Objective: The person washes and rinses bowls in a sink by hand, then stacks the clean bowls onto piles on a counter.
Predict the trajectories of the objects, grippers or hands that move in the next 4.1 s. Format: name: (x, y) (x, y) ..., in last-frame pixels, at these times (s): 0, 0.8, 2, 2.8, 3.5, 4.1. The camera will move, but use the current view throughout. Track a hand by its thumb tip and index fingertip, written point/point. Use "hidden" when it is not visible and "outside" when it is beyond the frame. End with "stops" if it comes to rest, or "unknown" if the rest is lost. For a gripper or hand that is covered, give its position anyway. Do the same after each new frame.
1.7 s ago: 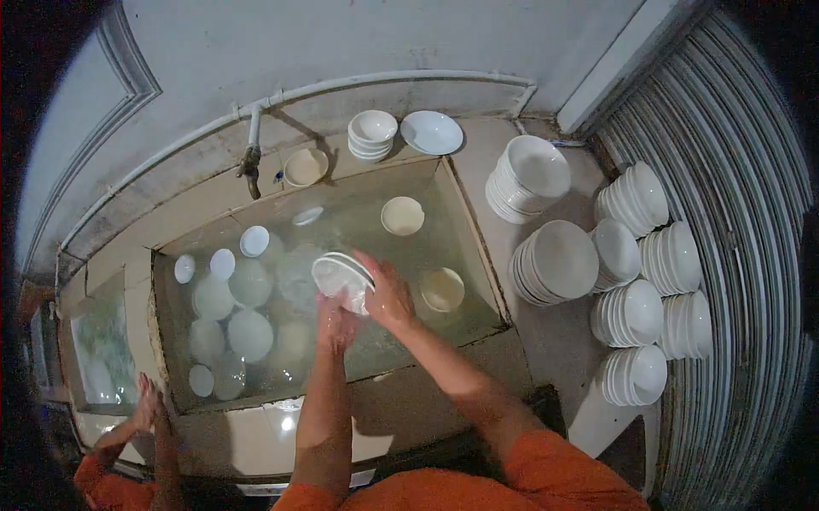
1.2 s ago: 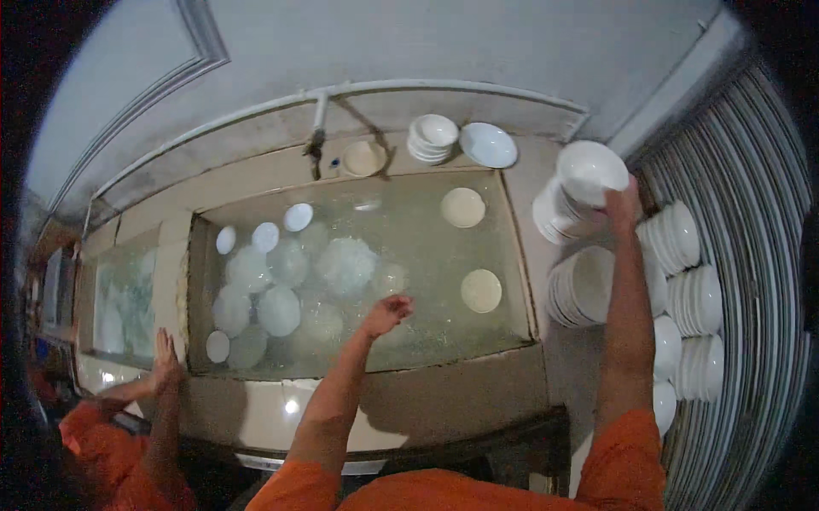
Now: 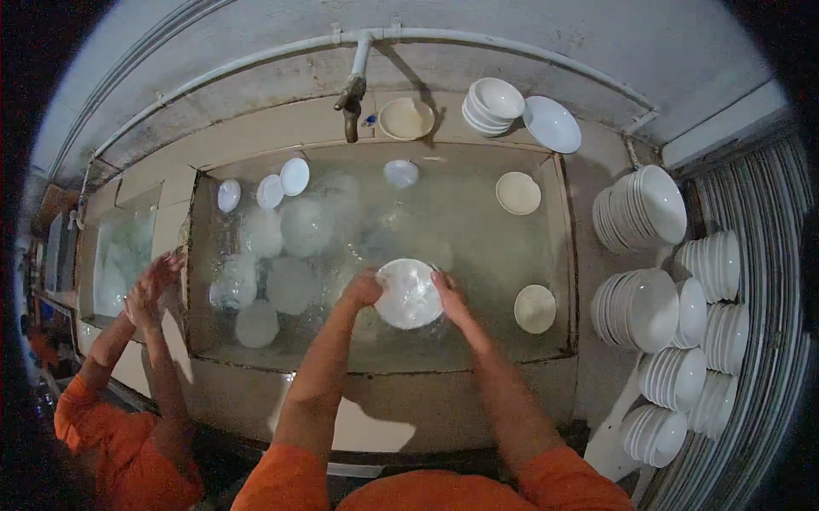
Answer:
large white bowl: (408, 293) (445, 288) (608, 377) (615, 385) stops
white bowl: hidden hidden (444, 256) (667, 182) (655, 197) (655, 197)
white bowl: hidden hidden hidden (296, 287) (270, 297) (394, 290)
left hand: (380, 290)/(383, 277) (429, 278)/(424, 266) (431, 272)/(429, 259) (503, 279)/(504, 254) (295, 258)/(289, 263) (356, 313)/(370, 301)
right hand: (433, 275)/(433, 275) (469, 289)/(471, 252) (611, 395)/(630, 391) (685, 208)/(703, 200) (457, 278)/(445, 247) (407, 271)/(408, 266)

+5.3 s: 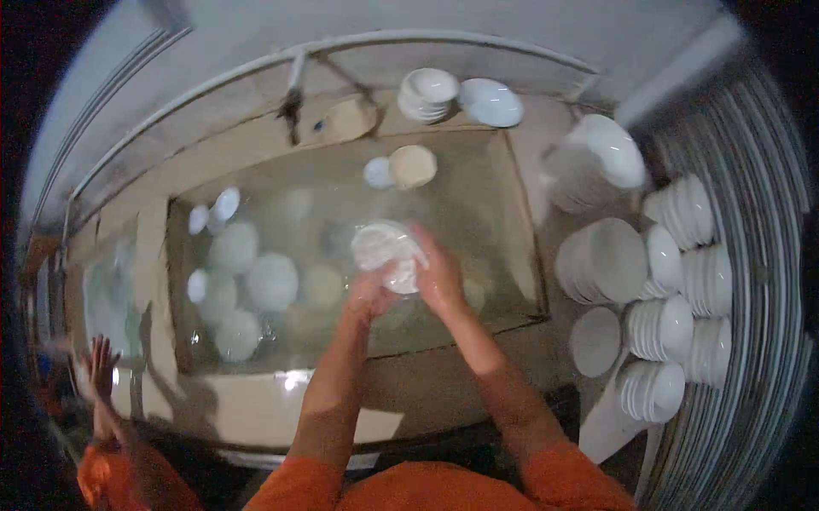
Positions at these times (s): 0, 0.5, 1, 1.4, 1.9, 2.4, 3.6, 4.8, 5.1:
white bowl: (388, 255) (620, 127) (615, 150) (615, 150) hidden hidden hidden hidden hidden
white bowl: (271, 281) (289, 289) (304, 296) (358, 250) (604, 107) (512, 132) stops
white bowl: hidden hidden hidden (233, 246) (233, 246) (254, 250) (291, 258) (329, 284) (312, 272)
left hand: (397, 269)/(391, 249) (296, 274)/(296, 260) (304, 280)/(304, 271) (349, 273)/(346, 267) (348, 245)/(348, 242) (266, 260)/(267, 265) (287, 288)/(297, 290) (341, 289)/(337, 274) (325, 279)/(321, 265)
right hand: (416, 258)/(416, 230) (639, 144)/(656, 128) (460, 241)/(462, 217) (362, 268)/(381, 246) (643, 148)/(653, 137) (649, 149)/(663, 147) (379, 276)/(386, 265) (386, 263)/(395, 263) (398, 273)/(405, 264)

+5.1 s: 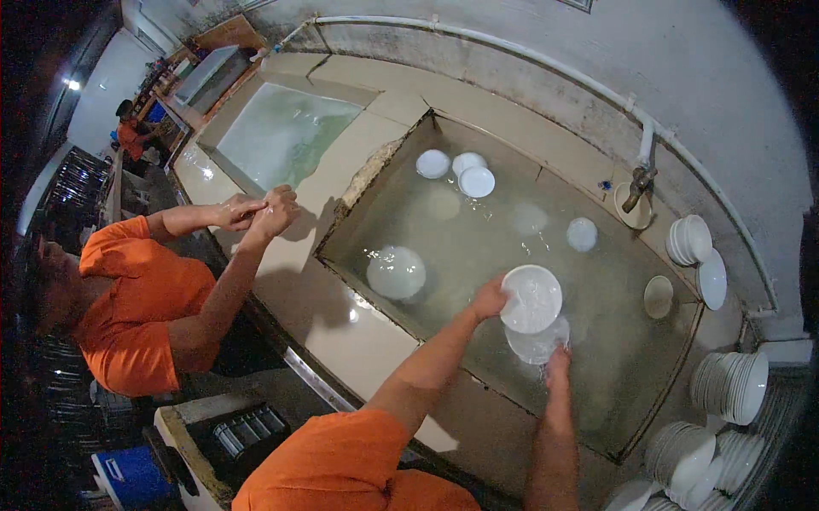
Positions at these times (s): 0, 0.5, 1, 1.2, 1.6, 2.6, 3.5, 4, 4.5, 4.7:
white bowl: (529, 298) (506, 287) (505, 336) (543, 346) (571, 326) (775, 383) (765, 401) (765, 395) (760, 389) (762, 388)
white bowl: (537, 337) (543, 333) (500, 346) (540, 350) (568, 319) (762, 368) hidden hidden hidden hidden
left hand: (507, 298)/(510, 283) (481, 281)/(481, 261) (503, 336)/(498, 322) (521, 335)/(518, 323) (558, 319)/(560, 317) (567, 371)/(575, 335) (760, 368)/(749, 338) (763, 338)/(743, 334) (745, 342)/(740, 341) (750, 343)/(745, 347)
right hand: (553, 340)/(558, 336) (550, 345)/(557, 342) (524, 354)/(521, 352) (545, 358)/(539, 356) (584, 332)/(599, 310) (766, 390)/(780, 388) (748, 404)/(741, 388) (767, 407)/(754, 385) (758, 404)/(747, 374) (752, 401)/(743, 374)

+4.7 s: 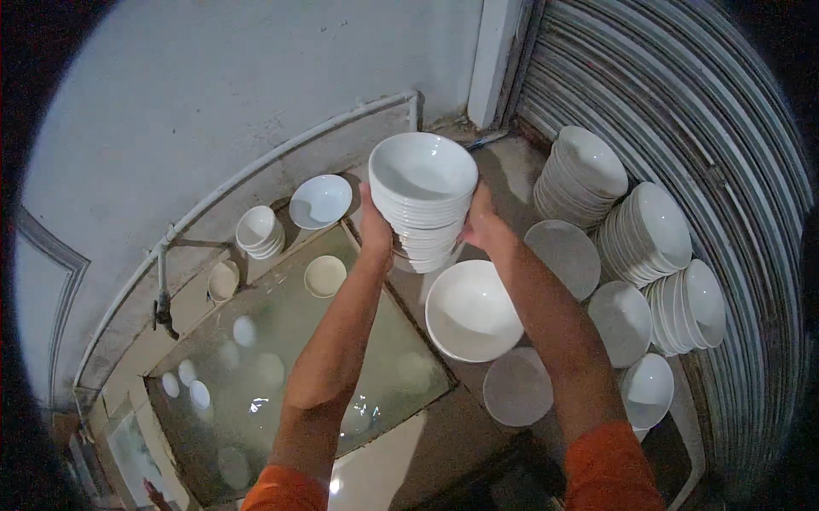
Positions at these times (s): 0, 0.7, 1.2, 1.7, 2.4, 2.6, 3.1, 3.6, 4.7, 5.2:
pair of nested white bowls: (233, 466) (233, 466) (233, 466) (233, 466) (245, 461) (241, 470) (247, 413) (296, 388) (287, 365) (433, 140)
left hand: (361, 186)/(389, 180) (387, 179)/(386, 181) (397, 184)/(385, 184) (343, 360)/(347, 362) (267, 435)/(264, 437) (271, 447)/(268, 449) (277, 424)/(281, 421) (300, 381)/(296, 380) (302, 364)/(306, 347) (328, 398)/(326, 386)
right hand: (474, 166)/(436, 178) (445, 176)/(446, 148) (451, 183)/(454, 148) (379, 292)/(375, 251) (362, 410)/(361, 398) (357, 407)/(360, 399) (294, 416)/(307, 404) (317, 368)/(333, 353) (306, 356)/(289, 331) (465, 157)/(470, 138)

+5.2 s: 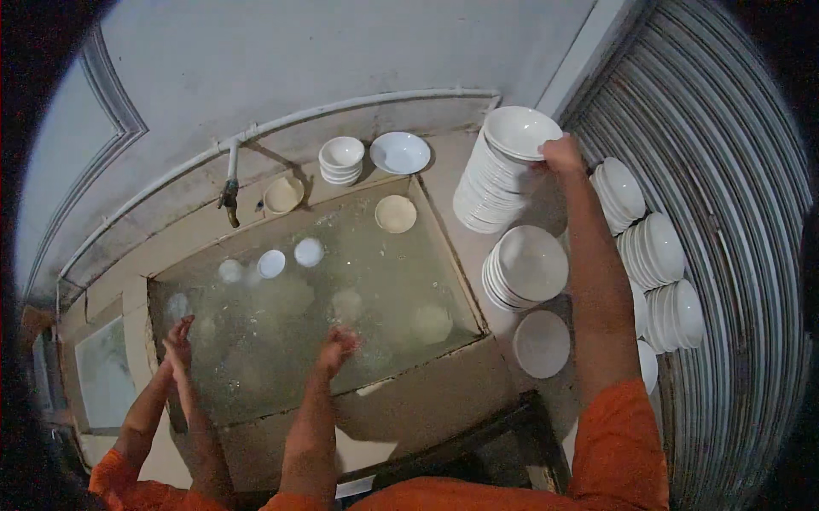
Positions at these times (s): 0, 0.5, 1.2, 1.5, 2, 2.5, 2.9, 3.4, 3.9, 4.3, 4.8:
cream bowl: (395, 213) (395, 213) (397, 247) (396, 277) (389, 252) (369, 259) (287, 212) (289, 193) stops
small cream dish: (346, 304) (346, 304) (353, 302) (356, 266) (333, 187) (231, 204) stops
cream bowl: (431, 323) (431, 323) (431, 323) (431, 323) (431, 323) hidden hidden hidden (353, 277) (343, 277) (347, 276)
cream bowl: hidden (299, 286) (299, 286) (299, 286) (299, 286) (299, 286) (299, 286) (301, 294) (302, 299) (319, 296) (346, 287)
left hand: (352, 335)/(348, 325) (327, 348)/(322, 352) (353, 322)/(348, 323) (359, 286)/(365, 288) (326, 197)/(334, 210) (237, 221)/(239, 224) (280, 218)/(274, 221) (283, 283)/(278, 285) (306, 320)/(299, 320) (336, 302)/(336, 299) (335, 283)/(328, 290)
right hand: (542, 155)/(548, 143) (432, 215)/(437, 195) (400, 251)/(401, 253) (405, 267)/(406, 267) (403, 252)/(402, 238) (388, 254)/(389, 246) (366, 254)/(371, 238) (437, 322)/(437, 312) (372, 281)/(367, 273) (358, 269)/(367, 273) (361, 275)/(358, 277)

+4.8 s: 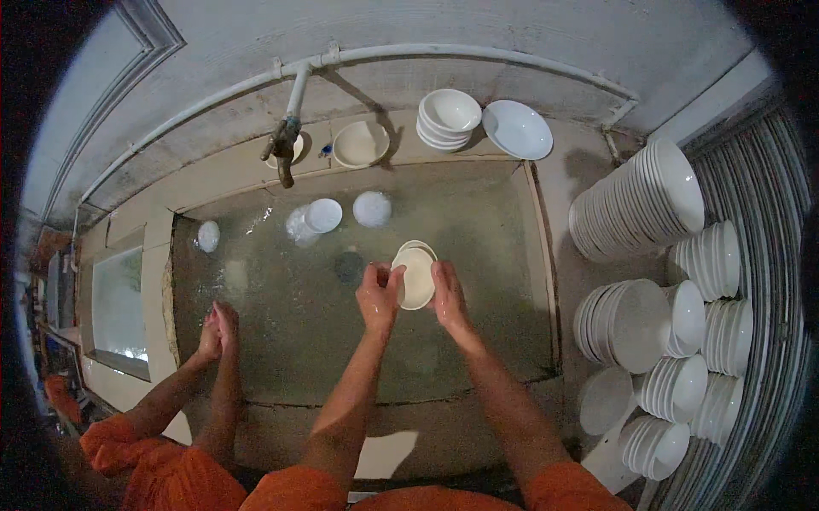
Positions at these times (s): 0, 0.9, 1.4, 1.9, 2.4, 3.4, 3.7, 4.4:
cream bowl: (417, 268) (427, 288) (409, 287) (333, 152) (361, 128) stops
cream bowl: (412, 278) (386, 283) (407, 290) (332, 154) (361, 130) stops
small white cup: (324, 215) (324, 215) (324, 215) (324, 215) (287, 208) (408, 289) (410, 301) (370, 298)
small clear glass bowl: hidden hidden hidden hidden (390, 359) (431, 295) (435, 301) (404, 314)
left hand: (397, 268)/(387, 272) (365, 287)/(364, 277) (406, 292)/(395, 277) (331, 164)/(312, 153) (303, 211)/(291, 214) (401, 316)/(411, 305) (391, 296)/(385, 299) (357, 292)/(349, 297)
right hand: (433, 269)/(427, 266) (439, 286)/(441, 284) (431, 282)/(415, 280) (399, 321)/(401, 312) (403, 365)/(404, 358) (426, 292)/(419, 286) (420, 295)/(422, 289) (404, 305)/(393, 304)

